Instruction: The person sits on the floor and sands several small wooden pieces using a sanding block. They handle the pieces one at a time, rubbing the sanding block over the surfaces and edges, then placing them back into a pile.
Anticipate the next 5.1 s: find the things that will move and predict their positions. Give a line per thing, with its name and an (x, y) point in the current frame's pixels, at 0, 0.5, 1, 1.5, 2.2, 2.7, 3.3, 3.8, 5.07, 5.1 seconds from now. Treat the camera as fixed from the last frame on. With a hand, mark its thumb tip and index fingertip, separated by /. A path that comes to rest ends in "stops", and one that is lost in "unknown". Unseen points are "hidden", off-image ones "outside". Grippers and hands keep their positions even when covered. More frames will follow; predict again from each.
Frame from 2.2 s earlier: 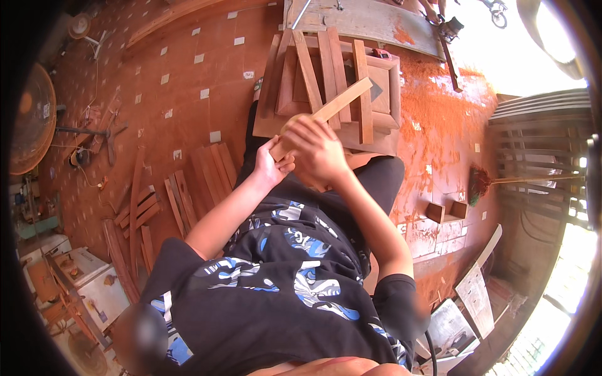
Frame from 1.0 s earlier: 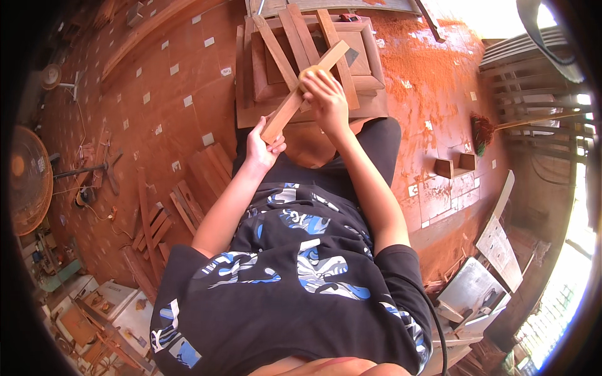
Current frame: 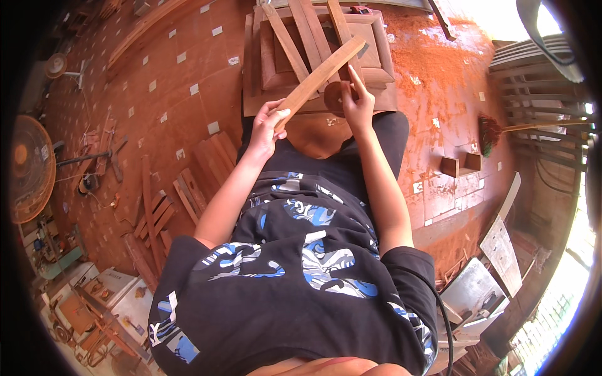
light brown wooden slat: (318, 78) (315, 78) (311, 77) (310, 79) (305, 71) stops
round yellow sanding pad: (339, 98) (326, 114) hidden hidden (317, 116) (340, 100) (281, 105) (267, 113) (289, 105) (292, 97)
left hand: (287, 110)/(284, 102) (281, 107)/(277, 101) (262, 101)/(276, 99) (258, 98)/(275, 98) (261, 97)/(275, 104) (263, 100)/(283, 113) (268, 100)/(280, 110) (264, 102)/(277, 104) (264, 104)/(276, 114) (264, 105)/(275, 115)
right hand: (342, 82)/(348, 68) (318, 103)/(317, 75) (292, 131)/(278, 106) (288, 138)/(267, 129) (318, 102)/(315, 87) (338, 75)/(339, 73) (286, 113)/(273, 98) (274, 125)/(257, 106) (300, 108)/(285, 90) (303, 101)/(287, 84)

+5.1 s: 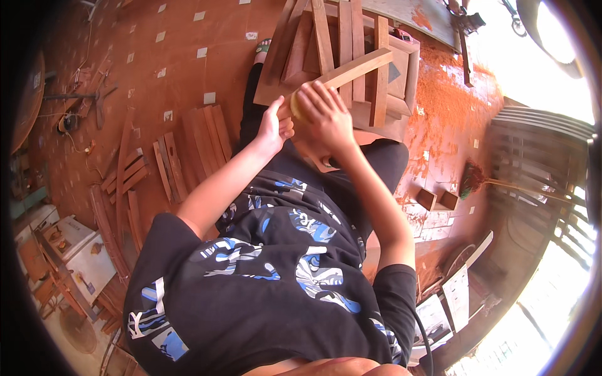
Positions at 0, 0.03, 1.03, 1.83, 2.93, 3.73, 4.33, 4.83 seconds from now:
round yellow sanding pad: (306, 103) (312, 96) (356, 70) (318, 106) (352, 65) (362, 65) (310, 92) (321, 83)
right hand: (316, 110)/(308, 88) (321, 104)/(312, 82) (358, 81)/(355, 59) (325, 114)/(310, 99) (356, 74)/(348, 56) (360, 79)/(357, 59) (318, 106)/(302, 88) (326, 97)/(313, 81)

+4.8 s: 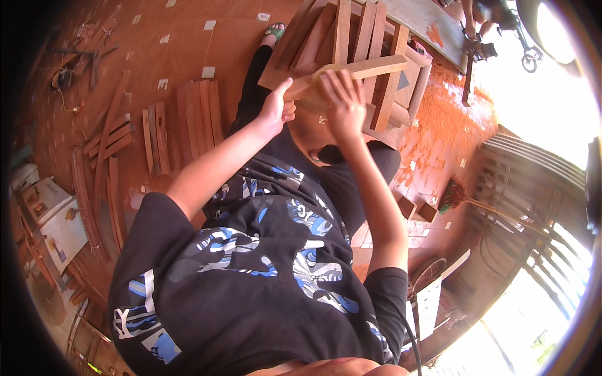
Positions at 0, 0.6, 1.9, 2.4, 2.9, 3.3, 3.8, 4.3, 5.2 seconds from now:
light brown wooden slat: (344, 72) (340, 75) (339, 69) (346, 74) (349, 68) (358, 65) (362, 66) (364, 70) (363, 63)
round yellow sanding pad: (330, 81) (345, 75) (342, 76) (380, 65) (378, 58) (375, 56) (375, 61) (375, 68) (372, 68)
left hand: (289, 77)/(289, 94) (289, 76)/(287, 93) (286, 76)/(283, 94) (294, 79)/(292, 91) (330, 69)/(333, 55) (348, 64)/(360, 61) (351, 75)/(353, 71) (353, 74)/(351, 67) (353, 75)/(359, 52)
right hand: (333, 95)/(323, 77) (349, 90)/(339, 70) (346, 93)/(337, 70) (381, 75)/(375, 56) (375, 58)/(368, 49) (372, 58)/(366, 50) (374, 72)/(372, 55) (365, 78)/(372, 61) (357, 84)/(370, 62)

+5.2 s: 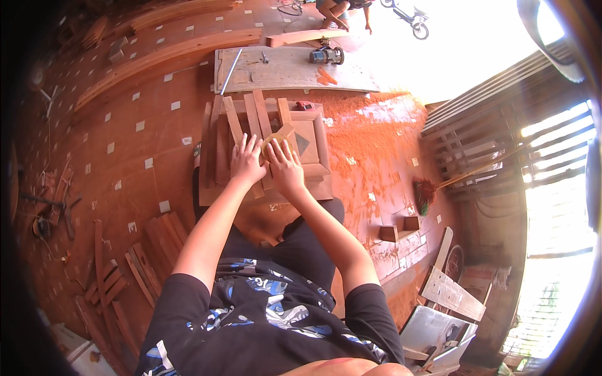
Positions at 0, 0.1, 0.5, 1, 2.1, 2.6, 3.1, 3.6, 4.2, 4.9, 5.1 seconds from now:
round yellow sanding pad: (274, 148) (273, 146) (276, 135) (282, 130) (271, 131) (280, 126) (276, 138) (276, 125) (275, 130) (271, 136) (271, 135)
left hand: (264, 162)/(259, 141) (263, 161)/(256, 139) (266, 163)/(257, 139) (263, 165)/(258, 142) (266, 158)/(255, 141) (268, 159)/(255, 134) (270, 160)/(261, 129) (267, 158)/(262, 132) (268, 158)/(261, 132) (266, 156)/(270, 133) (267, 155)/(269, 133)
right hand: (270, 167)/(269, 144) (271, 165)/(268, 140) (271, 155)/(271, 125) (280, 137)/(279, 114) (275, 150)/(262, 120) (280, 139)/(273, 114) (270, 156)/(263, 127) (277, 139)/(269, 114) (273, 154)/(265, 124) (301, 202)/(323, 189) (289, 193)/(323, 184)

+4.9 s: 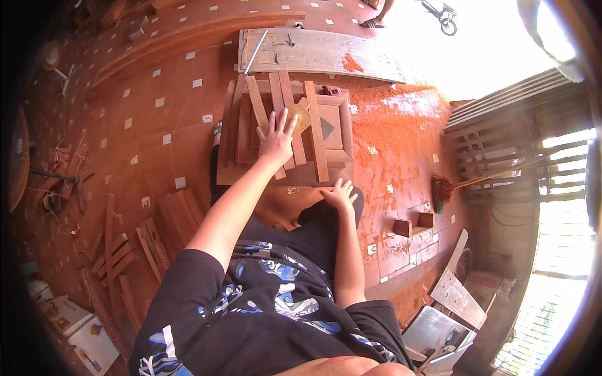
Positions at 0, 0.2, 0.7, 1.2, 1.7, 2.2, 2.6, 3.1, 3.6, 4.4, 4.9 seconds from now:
light brown wooden slat: (286, 131) (288, 129) (283, 133) (282, 136) (273, 144) (273, 146) (271, 148) (273, 146) (274, 145) (295, 134) (298, 133)
round yellow sanding pad: (296, 118) (297, 118) (295, 120) (303, 116) (284, 144) (271, 149) (315, 132) (252, 144) (297, 142) (331, 132) (262, 131)
left hand: (289, 138)/(295, 116) (291, 138)/(294, 116) (293, 137)/(293, 118) (299, 131)/(306, 104) (272, 158)/(286, 131) (268, 163)/(272, 136) (329, 152)/(331, 127) (268, 161)/(261, 133) (313, 159)/(309, 132) (334, 139)/(350, 136) (278, 148)/(268, 118)
right hand: (321, 189)/(345, 178) (310, 178)/(344, 172) (311, 181)/(348, 169) (312, 184)/(346, 174) (311, 185)/(347, 172) (313, 186)/(347, 172) (312, 187)/(347, 173) (313, 188)/(346, 173) (315, 183)/(351, 171) (313, 185)/(349, 175) (312, 191)/(345, 178)

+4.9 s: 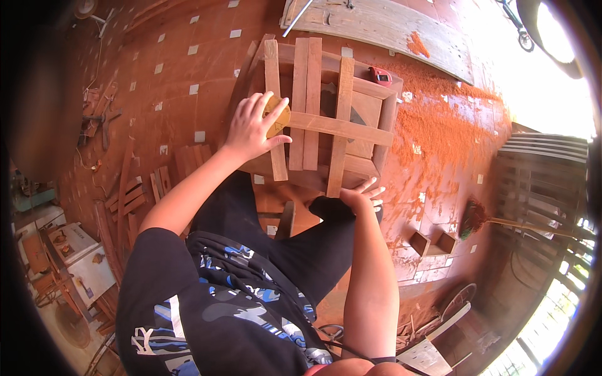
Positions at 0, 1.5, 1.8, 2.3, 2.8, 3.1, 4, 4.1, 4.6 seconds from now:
round yellow sanding pad: (275, 114) (287, 114) (342, 134) (278, 114) (325, 125) (288, 112) (343, 122) (352, 122) (283, 108)
left hand: (291, 139)/(286, 98) (310, 133)/(298, 97) (353, 154)/(350, 117) (303, 131)/(288, 97) (340, 150)/(338, 112) (308, 132)/(300, 98) (353, 144)/(354, 111) (360, 145)/(362, 113) (301, 126)/(297, 94)

